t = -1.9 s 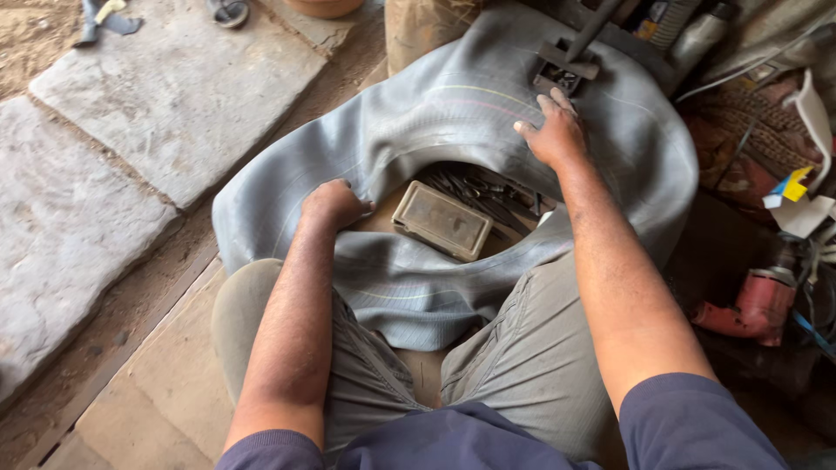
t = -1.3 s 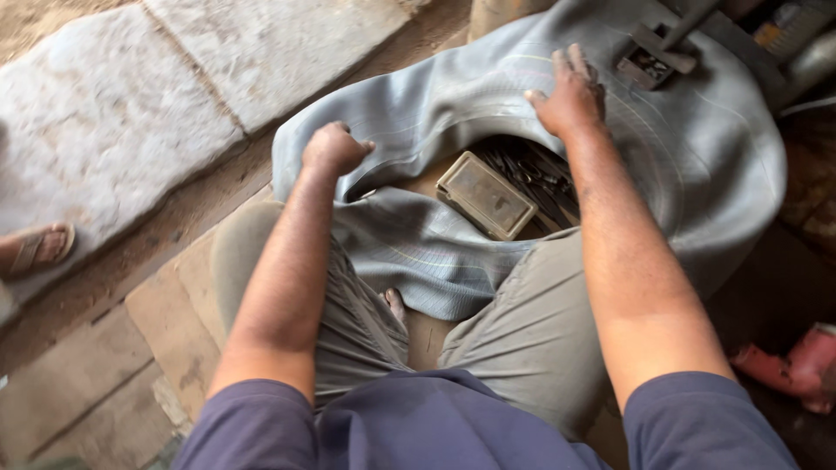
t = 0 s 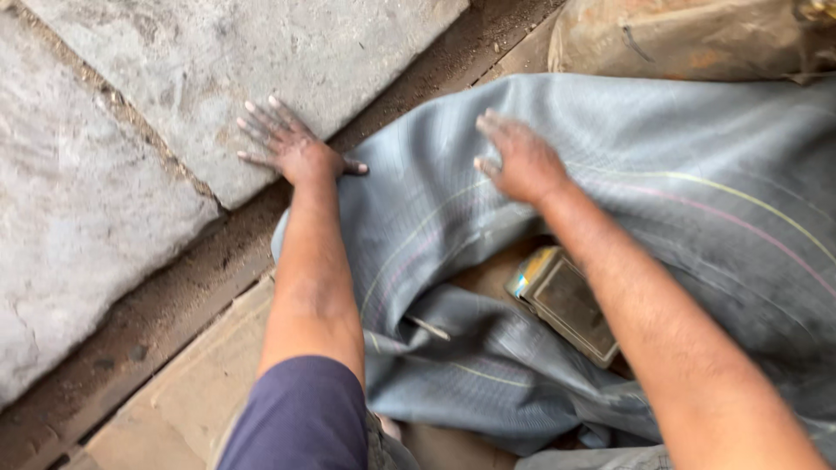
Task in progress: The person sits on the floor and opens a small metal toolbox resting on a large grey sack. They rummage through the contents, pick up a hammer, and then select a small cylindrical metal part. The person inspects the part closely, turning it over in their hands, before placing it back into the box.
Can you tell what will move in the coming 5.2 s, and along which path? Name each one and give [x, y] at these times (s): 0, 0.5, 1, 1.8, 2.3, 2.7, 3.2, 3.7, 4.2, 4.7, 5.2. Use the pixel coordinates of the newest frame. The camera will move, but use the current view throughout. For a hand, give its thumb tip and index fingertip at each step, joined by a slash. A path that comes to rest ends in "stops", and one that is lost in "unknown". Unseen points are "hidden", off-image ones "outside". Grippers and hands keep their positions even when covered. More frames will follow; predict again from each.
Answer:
left hand: [364, 165]/[265, 99] [373, 176]/[282, 110] [377, 189]/[297, 122] [360, 219]/[327, 181] outside/[587, 393] outside/[669, 450] [660, 414]/[653, 349] [631, 396]/[625, 319] [633, 394]/[626, 317] [650, 389]/[641, 312] outside/[796, 460]

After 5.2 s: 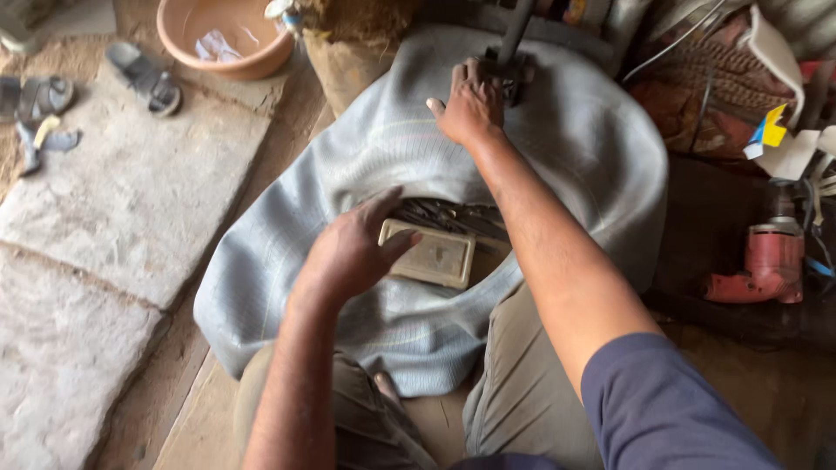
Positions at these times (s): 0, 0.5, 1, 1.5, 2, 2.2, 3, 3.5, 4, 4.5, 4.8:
left hand: [411, 247]/[394, 201] [399, 265]/[380, 225] [371, 227]/[384, 209] [360, 218]/[363, 196] [385, 247]/[372, 221] [382, 246]/[372, 225] [385, 247]/[373, 224] [382, 251]/[372, 225] [383, 249]/[372, 224] [387, 250]/[377, 227] [388, 250]/[379, 226]
right hand: [434, 105]/[465, 67] [437, 179]/[453, 170] [497, 147]/[505, 141] [491, 144]/[500, 141] [515, 133]/[524, 137] [514, 127]/[524, 130] [517, 91]/[504, 103] [550, 85]/[515, 80] [628, 90]/[608, 86] [546, 114]/[547, 114] [500, 156]/[513, 135]

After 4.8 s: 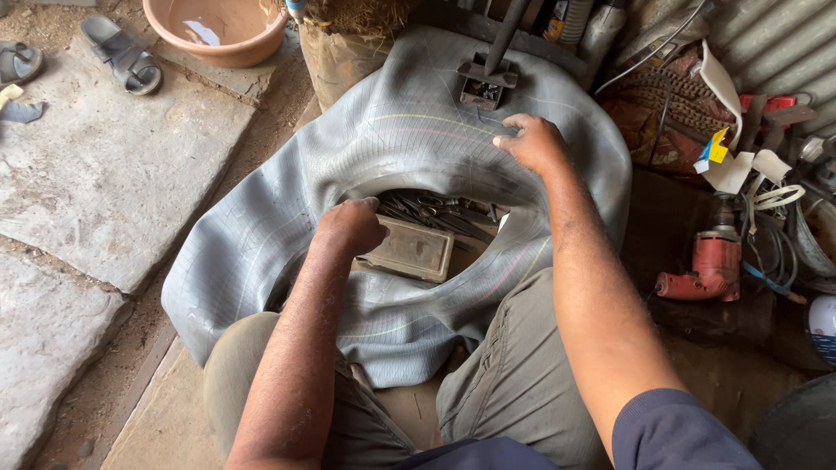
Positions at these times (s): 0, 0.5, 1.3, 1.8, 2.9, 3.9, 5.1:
right hand: [495, 144]/[507, 125] [491, 151]/[504, 150] [494, 147]/[506, 145] [494, 143]/[507, 144] [507, 122]/[510, 126] stops

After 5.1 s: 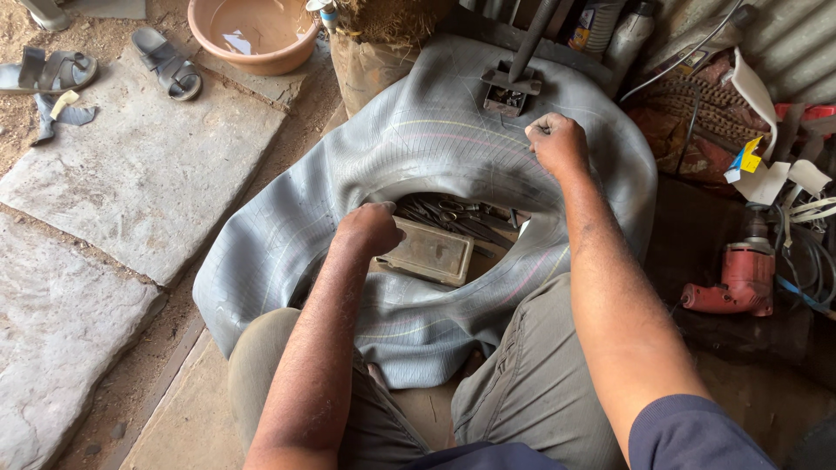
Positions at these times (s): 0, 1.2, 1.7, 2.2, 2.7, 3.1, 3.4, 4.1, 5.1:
left hand: [400, 235]/[390, 210] [401, 234]/[389, 218] [400, 234]/[392, 219] [406, 222]/[407, 226] [399, 228]/[397, 229] [391, 237]/[384, 225] stops
right hand: [527, 130]/[531, 135] [509, 112]/[542, 73] [511, 113]/[540, 84] unknown

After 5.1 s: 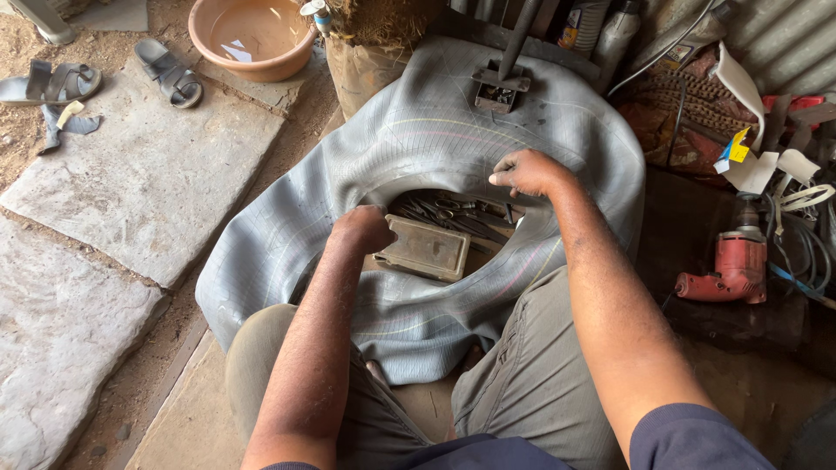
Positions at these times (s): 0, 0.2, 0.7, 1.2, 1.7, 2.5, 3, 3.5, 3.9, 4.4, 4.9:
left hand: [391, 236]/[383, 220] [390, 236]/[383, 220] [400, 233]/[391, 215] [416, 225]/[412, 190] [407, 228]/[402, 205] [400, 233]/[390, 207] [397, 233]/[392, 208] [397, 233]/[392, 208] [396, 232]/[389, 218] stops
right hand: [489, 182]/[496, 175] [490, 182]/[496, 174] [490, 181]/[496, 173] [504, 179]/[512, 179] [506, 175]/[513, 177] [501, 175]/[507, 177] stops

